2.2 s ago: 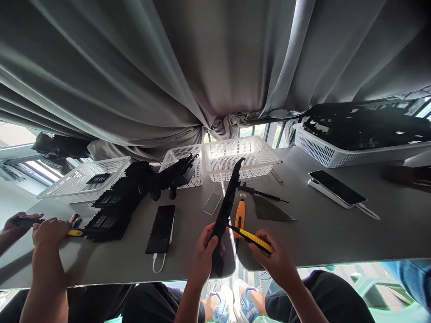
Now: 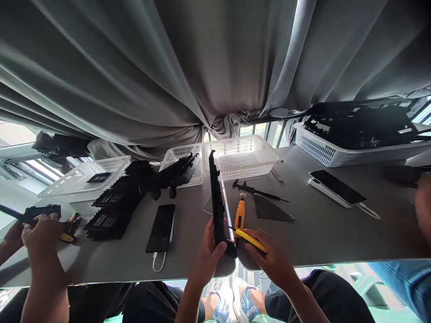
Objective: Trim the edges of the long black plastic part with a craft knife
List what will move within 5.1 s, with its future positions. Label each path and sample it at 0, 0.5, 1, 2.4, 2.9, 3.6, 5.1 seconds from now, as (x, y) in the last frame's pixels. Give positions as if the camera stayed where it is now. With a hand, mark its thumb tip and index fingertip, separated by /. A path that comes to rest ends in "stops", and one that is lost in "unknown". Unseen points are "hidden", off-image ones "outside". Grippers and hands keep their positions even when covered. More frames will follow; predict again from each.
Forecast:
long black plastic part: (217, 204) (220, 202) (222, 203) (211, 199) (216, 198) (215, 194) (214, 191)
left hand: (225, 240)/(218, 215) (223, 239)/(219, 218) (222, 238)/(219, 223) (220, 235)/(214, 217) (227, 245)/(216, 215) (218, 235)/(211, 216) (218, 237)/(204, 213)
right hand: (245, 243)/(241, 232) (246, 244)/(242, 237) (247, 242)/(244, 237) (247, 244)/(241, 236) (246, 243)/(242, 236) (247, 246)/(244, 240) (247, 246)/(244, 241)

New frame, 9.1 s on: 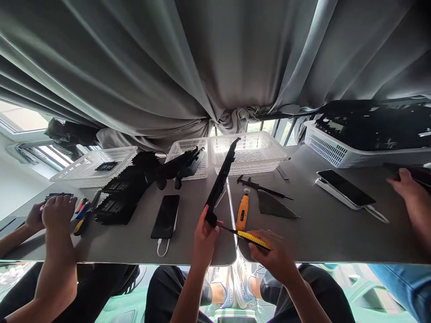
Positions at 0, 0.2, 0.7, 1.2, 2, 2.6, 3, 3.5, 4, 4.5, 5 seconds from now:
left hand: (219, 224)/(208, 205) (219, 224)/(208, 205) (220, 225)/(209, 206) (220, 225)/(211, 206) (220, 224)/(210, 206) (226, 228)/(215, 207) stops

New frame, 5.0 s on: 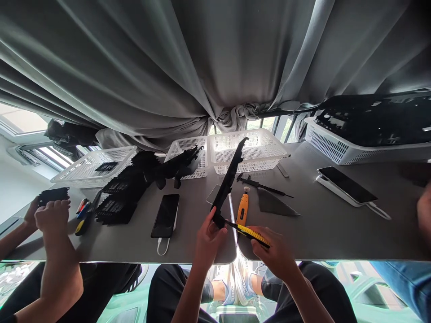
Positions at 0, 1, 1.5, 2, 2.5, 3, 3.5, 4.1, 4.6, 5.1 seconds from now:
long black plastic part: (228, 180) (229, 182) (229, 183) (230, 183) (232, 184) (247, 189) (266, 210) (263, 211) (260, 208) (276, 245)
left hand: (226, 227)/(216, 207) (219, 222)/(212, 207) (219, 223)/(213, 206) (222, 224)/(214, 207) (221, 224)/(214, 208) (209, 218)/(208, 207) (211, 217)/(212, 209) (209, 218)/(212, 209) (207, 217)/(208, 210) (187, 216)/(193, 217)

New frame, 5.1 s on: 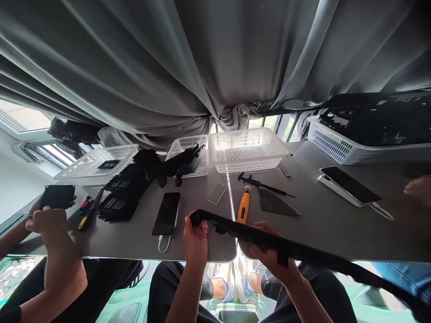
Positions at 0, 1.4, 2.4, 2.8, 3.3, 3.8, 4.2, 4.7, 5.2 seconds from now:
long black plastic part: (276, 244) (218, 278) (228, 270) (228, 271) (228, 271) (226, 272) (228, 272) stops
yellow and black craft knife: hidden (252, 235) (251, 231) (251, 232) (252, 232) (252, 227) (253, 225) (256, 230) (253, 230)
left hand: (188, 214)/(194, 214) (203, 211)/(209, 215) (213, 214)/(211, 229) (215, 215)/(213, 229) (216, 215)/(213, 229) (219, 216)/(215, 231) (221, 219)/(215, 234) (219, 217)/(216, 233) (218, 217)/(221, 234)

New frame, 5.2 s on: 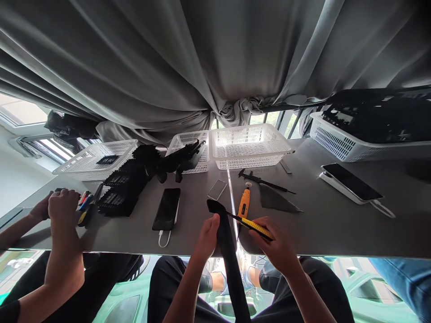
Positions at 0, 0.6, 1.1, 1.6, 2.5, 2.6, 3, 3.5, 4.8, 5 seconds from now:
long black plastic part: (232, 267) (224, 261) (218, 256) (217, 256) (242, 251) (242, 251) (242, 251) (243, 252) (218, 254) (218, 254)
right hand: (250, 231)/(251, 227) (253, 227)/(255, 224) (253, 227)/(255, 224) (256, 224)/(258, 222) (250, 229)/(245, 221) (248, 230)/(244, 221) (247, 230)/(243, 221) (248, 229)/(243, 221) (255, 224)/(251, 218) (254, 224)/(251, 217)

